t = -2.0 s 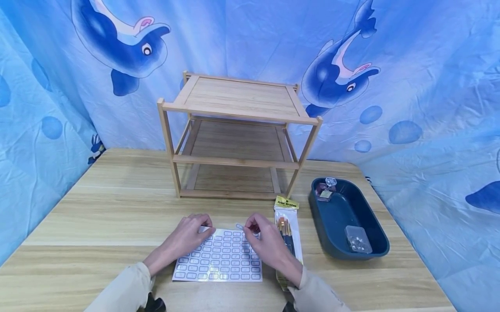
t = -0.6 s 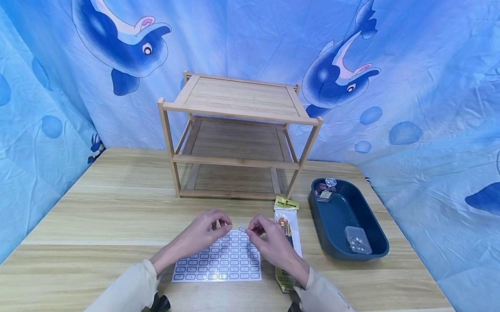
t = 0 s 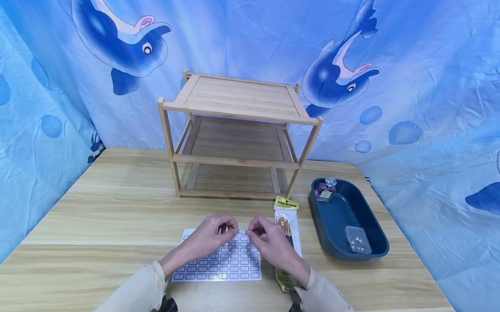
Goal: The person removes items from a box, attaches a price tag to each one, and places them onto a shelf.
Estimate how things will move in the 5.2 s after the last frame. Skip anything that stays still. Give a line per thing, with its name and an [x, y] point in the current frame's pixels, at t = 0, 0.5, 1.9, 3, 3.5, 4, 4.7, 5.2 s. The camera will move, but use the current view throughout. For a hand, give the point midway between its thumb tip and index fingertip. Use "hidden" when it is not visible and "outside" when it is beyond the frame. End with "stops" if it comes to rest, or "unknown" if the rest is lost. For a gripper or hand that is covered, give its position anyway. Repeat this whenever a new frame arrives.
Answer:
small white price tag sticker: [242, 231] [246, 231] [269, 230] [281, 234] [284, 236] [285, 240] stops
left hand: [232, 235] [236, 234] [260, 235] [273, 237] [276, 240] [277, 244] stops
right hand: [243, 235] [247, 233] [271, 234] [284, 236] [287, 238] [288, 243] stops

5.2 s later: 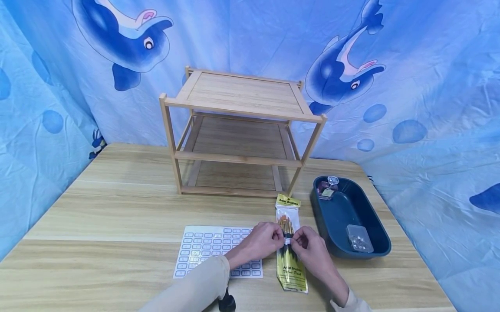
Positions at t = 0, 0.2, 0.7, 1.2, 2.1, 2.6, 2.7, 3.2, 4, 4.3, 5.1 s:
yellow pack of artist brushes: [289, 243] [289, 243] [289, 243] [289, 243] [289, 243] [289, 243] [290, 244] [290, 244] [291, 237] [290, 235] [290, 231]
left hand: [279, 245] [279, 245] [279, 245] [279, 244] [274, 228] [273, 231] [274, 232] [274, 233] [276, 223] [275, 220] [276, 215]
right hand: [289, 243] [289, 243] [289, 243] [290, 241] [297, 236] [295, 238] [295, 239] [296, 238] [298, 229] [295, 229] [292, 230]

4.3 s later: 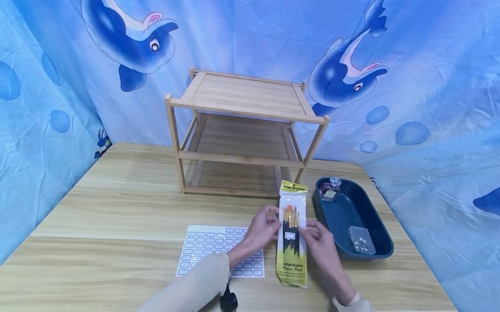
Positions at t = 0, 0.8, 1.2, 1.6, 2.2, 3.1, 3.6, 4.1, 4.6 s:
small white price tag sticker: [290, 236] [290, 233] [291, 230] [293, 229] [295, 227] [295, 228] [295, 227] [296, 227] [297, 219]
yellow pack of artist brushes: [292, 235] [292, 231] [294, 227] [296, 226] [298, 225] [298, 225] [298, 224] [300, 224] [301, 215]
left hand: [277, 220] [278, 215] [278, 214] [260, 204] [189, 166] [165, 150] [169, 146] stops
right hand: [297, 229] [294, 231] [297, 228] [299, 227] [301, 226] [301, 226] [301, 226] [301, 224] [303, 216]

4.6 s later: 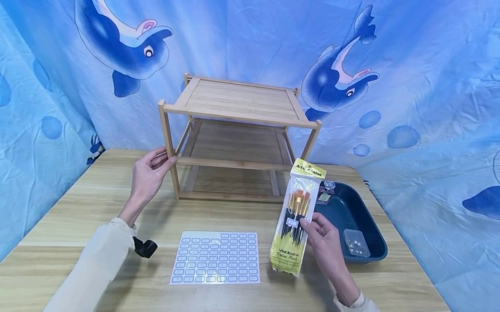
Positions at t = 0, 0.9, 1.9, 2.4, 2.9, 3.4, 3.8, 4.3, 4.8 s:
small white price tag sticker: [292, 223] [291, 196] [286, 167] [282, 150] [278, 134] [272, 122] [268, 113] [266, 103] [264, 97]
yellow pack of artist brushes: [296, 218] [297, 192] [292, 163] [288, 145] [285, 130] [279, 117] [275, 109] [271, 100] [269, 95]
right hand: [298, 219] [300, 193] [294, 163] [292, 148] [287, 132] [281, 119] [277, 110] [275, 100] [272, 96]

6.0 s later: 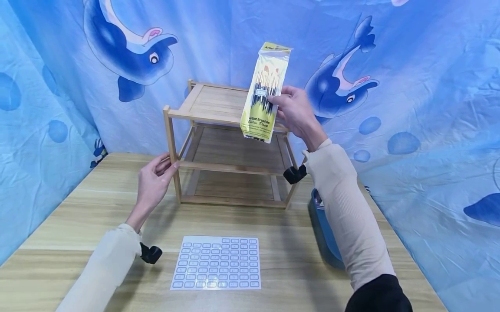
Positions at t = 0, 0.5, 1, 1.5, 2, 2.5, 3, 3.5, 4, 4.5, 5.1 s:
small white price tag sticker: [261, 93] [256, 90] [254, 89] [253, 94] [249, 102] stops
yellow pack of artist brushes: [265, 92] [260, 89] [257, 91] [255, 96] [253, 105] stops
right hand: [264, 93] [259, 90] [256, 90] [254, 94] [254, 103] [259, 103] [260, 106] [263, 98] [278, 116] [293, 151] [315, 173]

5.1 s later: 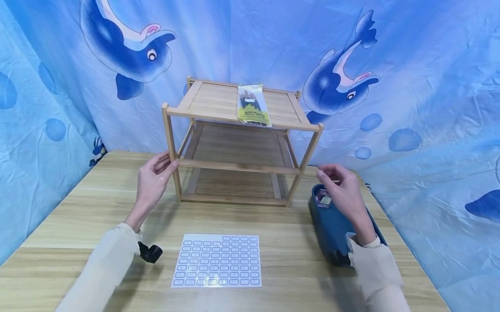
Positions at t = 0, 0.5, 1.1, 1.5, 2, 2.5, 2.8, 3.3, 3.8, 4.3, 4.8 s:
left hand: [168, 156] [165, 164] [191, 179] [229, 201] [257, 218] [281, 228] [296, 236] [312, 245] [321, 243] [327, 244] [329, 244]
right hand: [316, 171] [329, 181] [338, 187] [340, 191] [336, 193] [340, 197] [341, 196] [339, 194] [335, 193] [333, 194] [330, 196]

